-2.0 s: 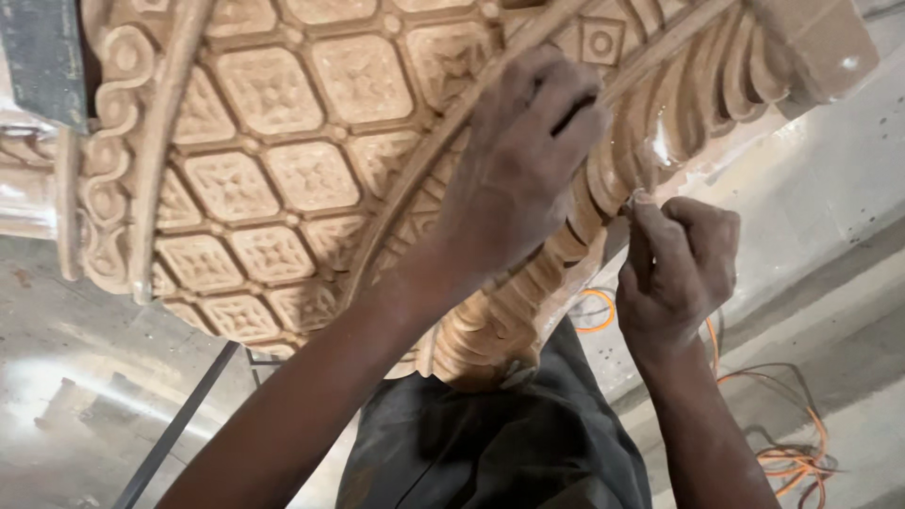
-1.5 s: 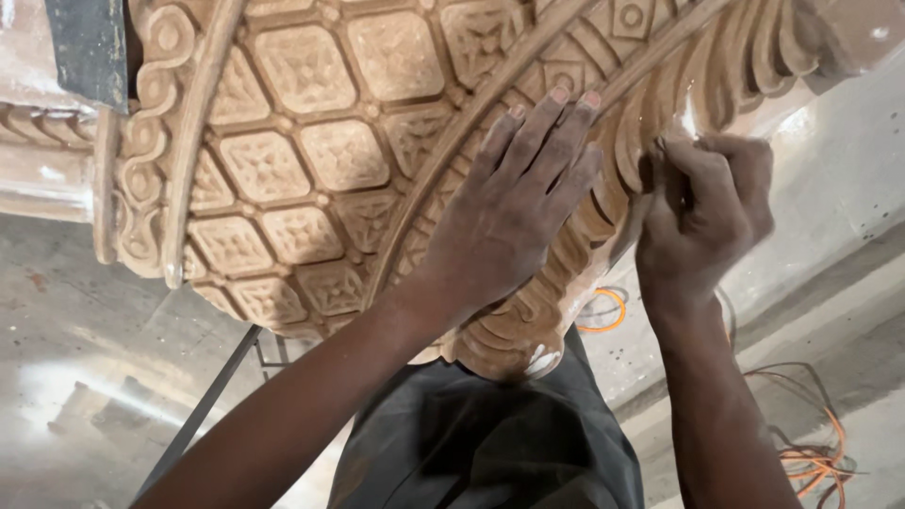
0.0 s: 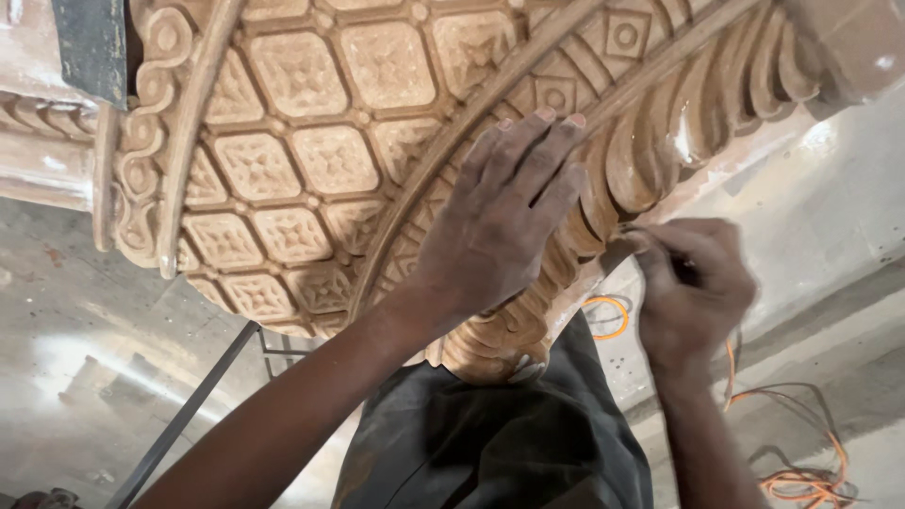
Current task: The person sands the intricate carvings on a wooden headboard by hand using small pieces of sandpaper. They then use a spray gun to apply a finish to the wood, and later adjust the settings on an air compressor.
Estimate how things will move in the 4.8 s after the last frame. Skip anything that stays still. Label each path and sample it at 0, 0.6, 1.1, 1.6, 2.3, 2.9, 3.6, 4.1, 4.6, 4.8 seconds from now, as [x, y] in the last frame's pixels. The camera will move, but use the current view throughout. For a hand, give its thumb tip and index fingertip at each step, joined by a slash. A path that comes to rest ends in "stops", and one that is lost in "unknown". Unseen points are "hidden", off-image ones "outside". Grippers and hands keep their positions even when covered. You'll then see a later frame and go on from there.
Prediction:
small folded dark sandpaper piece: [626, 230] [604, 206] [608, 261] [585, 239] [596, 259] [557, 284] [535, 284] [549, 296] [536, 312] [535, 312]
left hand: [539, 205]/[576, 165] [513, 231]/[551, 192] [510, 239]/[546, 198] [512, 235]/[550, 194] [505, 234]/[535, 200] [474, 255]/[514, 216] [471, 291]/[506, 244] [478, 299]/[503, 250] [481, 302]/[497, 256] [480, 291]/[494, 249]
right hand: [630, 224]/[637, 218] [608, 218]/[616, 218] [612, 261]/[621, 258] [586, 245]/[593, 235] [587, 267]/[598, 260] [561, 285]/[561, 273] [536, 297]/[543, 288] [551, 295]/[551, 291] [532, 312]/[539, 310] [535, 323]/[537, 311]

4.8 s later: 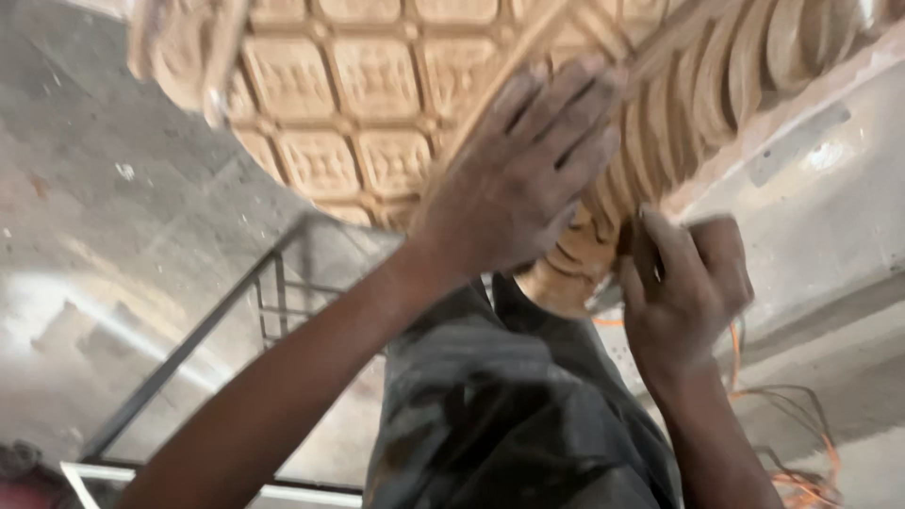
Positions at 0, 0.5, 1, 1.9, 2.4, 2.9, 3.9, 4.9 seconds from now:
small folded dark sandpaper piece: [641, 216] [621, 245] [627, 250] [628, 259] [635, 253] [599, 237] [610, 242] [567, 213]
left hand: [576, 190]/[607, 132] [567, 199]/[595, 157] [547, 231]/[586, 176] [538, 224]/[573, 182] [535, 227]/[567, 188] [542, 227]/[566, 187] [536, 225]/[553, 192] [529, 214]/[536, 200]
right hand: [635, 232]/[649, 211] [618, 254]/[632, 246] [631, 248]/[643, 243] [638, 256]/[643, 257] [632, 255]/[634, 261] [596, 240]/[612, 237] [603, 234]/[620, 239] [575, 215]/[588, 210]

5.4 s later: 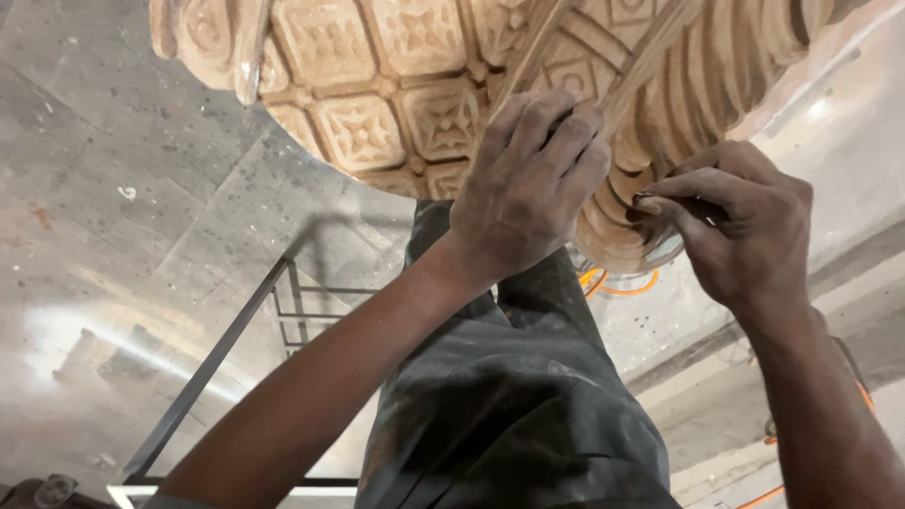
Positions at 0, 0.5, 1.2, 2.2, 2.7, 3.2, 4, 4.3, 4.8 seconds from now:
small folded dark sandpaper piece: [641, 199] [621, 183] [613, 208] [633, 234] [693, 236] [649, 259] [665, 280] [634, 239] [640, 111]
left hand: [589, 160]/[598, 144] [594, 160]/[597, 146] [586, 170]/[598, 153] [581, 173]/[595, 159] [581, 170]/[591, 162] [588, 174]/[596, 159] [571, 188]/[600, 159] [530, 272]/[570, 227] [542, 166]/[547, 140]
right hand: [641, 204]/[651, 189] [637, 193]/[650, 178] [622, 212]/[627, 200] [640, 240]/[632, 229] [686, 248]/[704, 244] [642, 249]/[657, 251] [676, 272]/[667, 267] [637, 232]/[632, 220] [653, 104]/[633, 93]

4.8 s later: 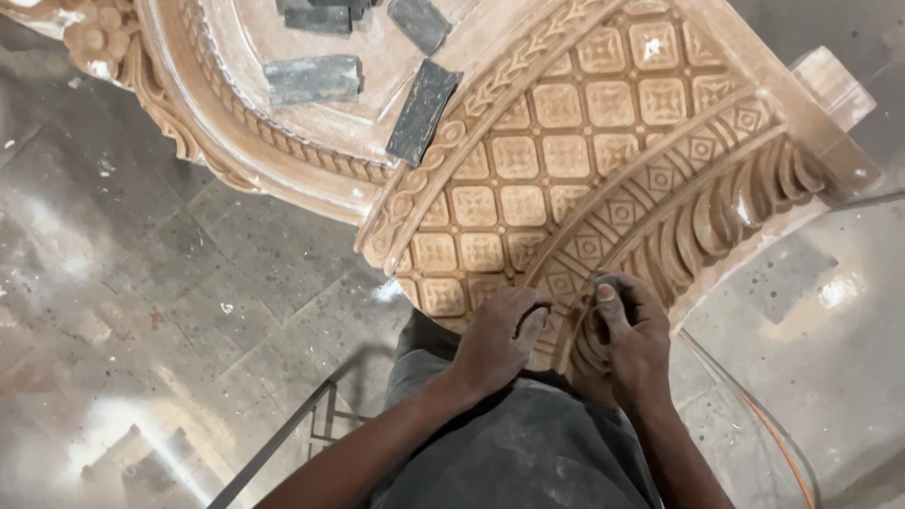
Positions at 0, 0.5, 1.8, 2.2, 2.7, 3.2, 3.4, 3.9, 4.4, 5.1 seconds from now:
small folded dark sandpaper piece: [601, 291] [531, 286] [601, 336] [712, 276] [790, 134] [764, 99] [770, 118] [775, 152] [745, 188] [612, 282]
left hand: [544, 315]/[547, 302] [523, 268]/[524, 261] [559, 332]/[563, 332] [653, 266]/[658, 257] [678, 141]/[709, 124] [684, 143]/[707, 130] [694, 141]/[709, 127] [685, 146]/[711, 124] [757, 189]/[758, 161] [590, 293]/[604, 285]
right hand: [606, 288]/[598, 281] [532, 290]/[529, 285] [598, 322]/[591, 320] [704, 279]/[711, 271] [768, 124]/[785, 121] [760, 109]/[772, 106] [764, 113]/[771, 112] [772, 151]/[763, 153] [787, 194]/[759, 196] [594, 319]/[606, 302]

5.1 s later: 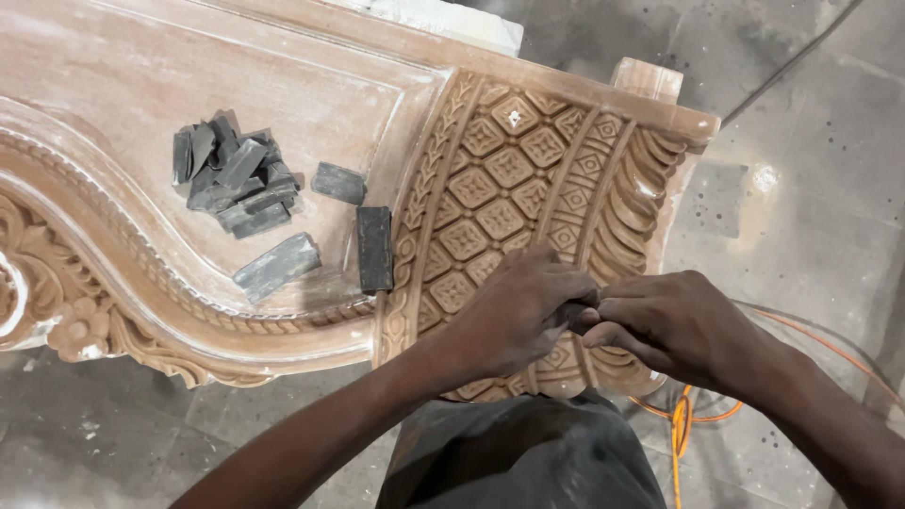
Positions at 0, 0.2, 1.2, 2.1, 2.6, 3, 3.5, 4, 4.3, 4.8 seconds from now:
small folded dark sandpaper piece: [587, 308] [570, 321] [562, 350] [541, 311] [543, 315] [543, 315] [534, 288] [573, 301] [590, 312] [606, 326]
left hand: [577, 325]/[582, 314] [563, 338]/[576, 317] [571, 329]/[567, 339] [560, 320]/[555, 313] [553, 322]/[552, 312] [563, 318]/[559, 314] [534, 267]/[541, 259] [580, 286]/[582, 273] [593, 302]/[585, 298] [611, 332]/[606, 324]
right hand: [591, 342]/[592, 323] [577, 347]/[587, 332] [568, 367]/[591, 353] [552, 350]/[574, 339] [554, 352]/[555, 322] [555, 358]/[582, 351] [757, 330]/[756, 313] [614, 331]/[624, 287] [610, 332]/[605, 312] [631, 348]/[619, 336]

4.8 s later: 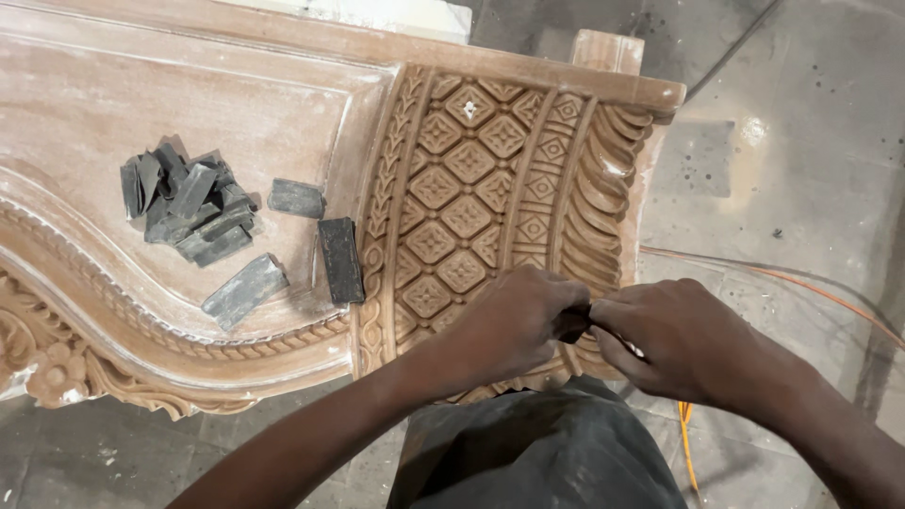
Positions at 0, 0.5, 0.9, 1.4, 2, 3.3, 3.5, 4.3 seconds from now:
small folded dark sandpaper piece: [574, 321] [596, 318] [602, 342] [593, 314] [620, 356] [591, 266] [589, 251] [590, 105]
left hand: [578, 328]/[573, 320] [600, 317]/[600, 311] [614, 319]/[612, 331] [605, 307]/[604, 304] [631, 318]/[634, 338] [584, 272]/[573, 273] [582, 258]/[570, 259] [527, 137]/[531, 116]
right hand: [602, 341]/[591, 328] [622, 331]/[615, 315] [633, 340]/[645, 330] [632, 324]/[623, 302] [641, 349]/[661, 342] [583, 314]/[606, 281] [589, 276]/[604, 254] [582, 108]/[588, 102]

